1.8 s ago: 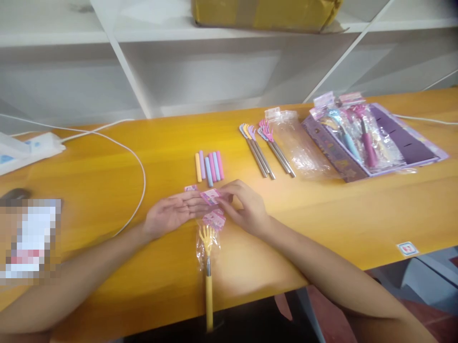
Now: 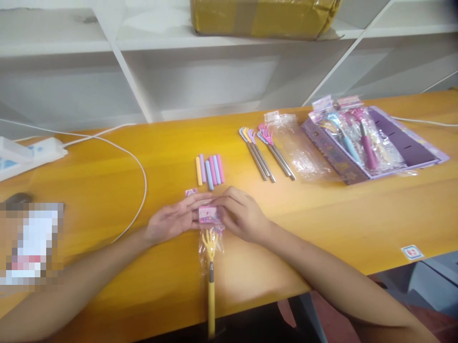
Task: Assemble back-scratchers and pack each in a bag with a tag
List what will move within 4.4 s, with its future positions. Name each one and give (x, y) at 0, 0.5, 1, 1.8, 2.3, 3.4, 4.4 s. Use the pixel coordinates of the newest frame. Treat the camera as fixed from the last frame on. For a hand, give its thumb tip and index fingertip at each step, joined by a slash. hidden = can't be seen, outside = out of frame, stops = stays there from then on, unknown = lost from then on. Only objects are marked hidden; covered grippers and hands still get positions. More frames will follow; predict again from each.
yellow back-scratcher in clear bag: (211, 272) (212, 273) (212, 276) (210, 277) (210, 278) (202, 277) hidden
small pink paper tag: (208, 213) (211, 213) (208, 218) (210, 222) (211, 225) (200, 222) hidden
left hand: (181, 204)/(214, 196) (189, 212)/(215, 197) (201, 228)/(212, 194) (209, 229)/(215, 225) (210, 232)/(218, 227) (199, 225)/(204, 221) (192, 213)/(201, 210)
right hand: (222, 208)/(211, 205) (223, 202)/(227, 192) (215, 219)/(212, 215) (208, 231)/(207, 213) (212, 234)/(197, 216) (206, 298)/(206, 279) unknown

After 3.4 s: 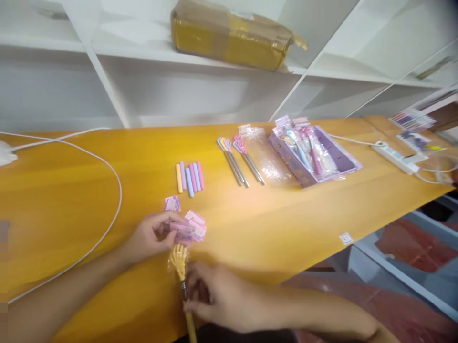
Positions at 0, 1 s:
left hand: (181, 233)/(185, 229) (174, 221)/(183, 218)

